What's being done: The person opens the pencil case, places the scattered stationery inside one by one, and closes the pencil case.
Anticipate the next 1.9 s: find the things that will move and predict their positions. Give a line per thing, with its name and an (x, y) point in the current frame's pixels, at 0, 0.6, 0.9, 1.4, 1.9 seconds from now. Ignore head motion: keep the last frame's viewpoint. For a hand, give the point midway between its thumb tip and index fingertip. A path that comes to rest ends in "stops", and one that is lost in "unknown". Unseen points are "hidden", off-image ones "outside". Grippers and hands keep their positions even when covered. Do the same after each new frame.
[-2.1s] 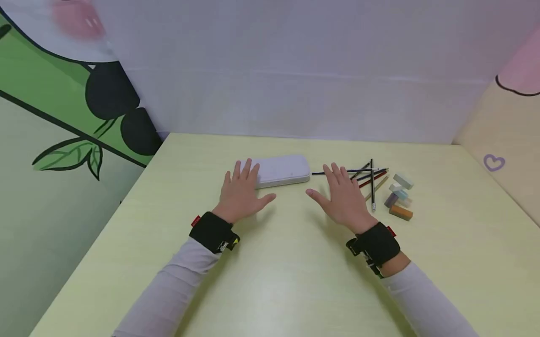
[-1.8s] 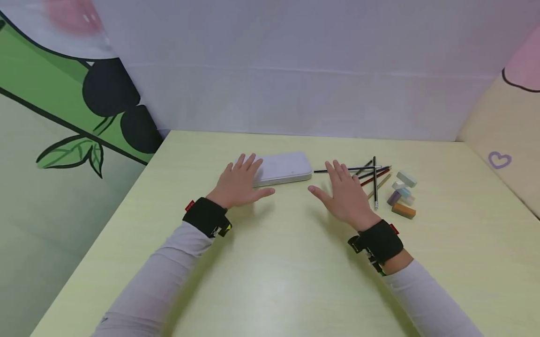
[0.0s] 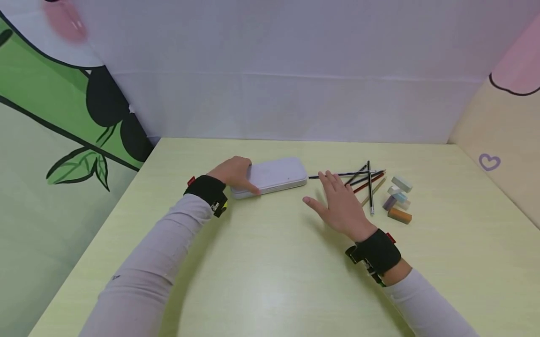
white plastic pencil case: (270, 177) (269, 176) (266, 169) (272, 161) (287, 155)
left hand: (248, 182) (246, 183) (243, 179) (249, 172) (263, 171)

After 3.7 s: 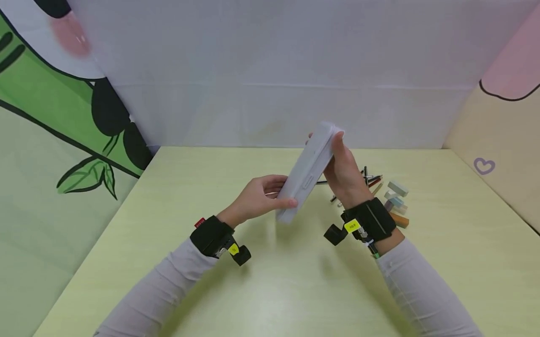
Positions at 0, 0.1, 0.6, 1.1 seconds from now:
left hand: (285, 191) (287, 193) (300, 195) (300, 194)

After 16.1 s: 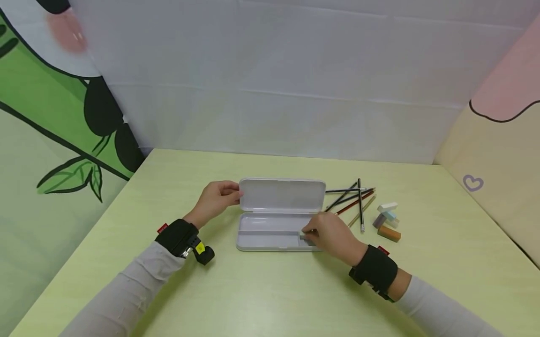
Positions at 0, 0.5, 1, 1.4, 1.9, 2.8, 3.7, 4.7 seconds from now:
small white eraser: (387, 206) (387, 206) (387, 206) (387, 206) (385, 206) (382, 206) (345, 223) (304, 238)
right hand: (296, 234) (295, 234) (310, 227) (327, 221) (366, 201) (374, 206) (339, 222) (299, 239)

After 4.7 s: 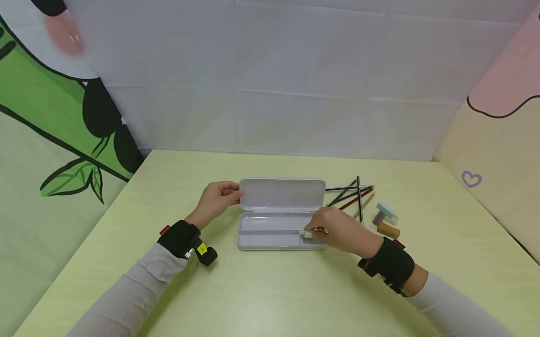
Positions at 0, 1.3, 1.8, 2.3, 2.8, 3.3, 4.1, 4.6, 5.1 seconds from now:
light blue eraser: (386, 209) (386, 209) (386, 209) (386, 209) (381, 205) (369, 198) (335, 216) (309, 234) (304, 235)
right hand: (302, 234) (295, 237) (334, 213) (377, 205) (373, 208) (359, 203) (328, 220) (304, 236) (299, 240)

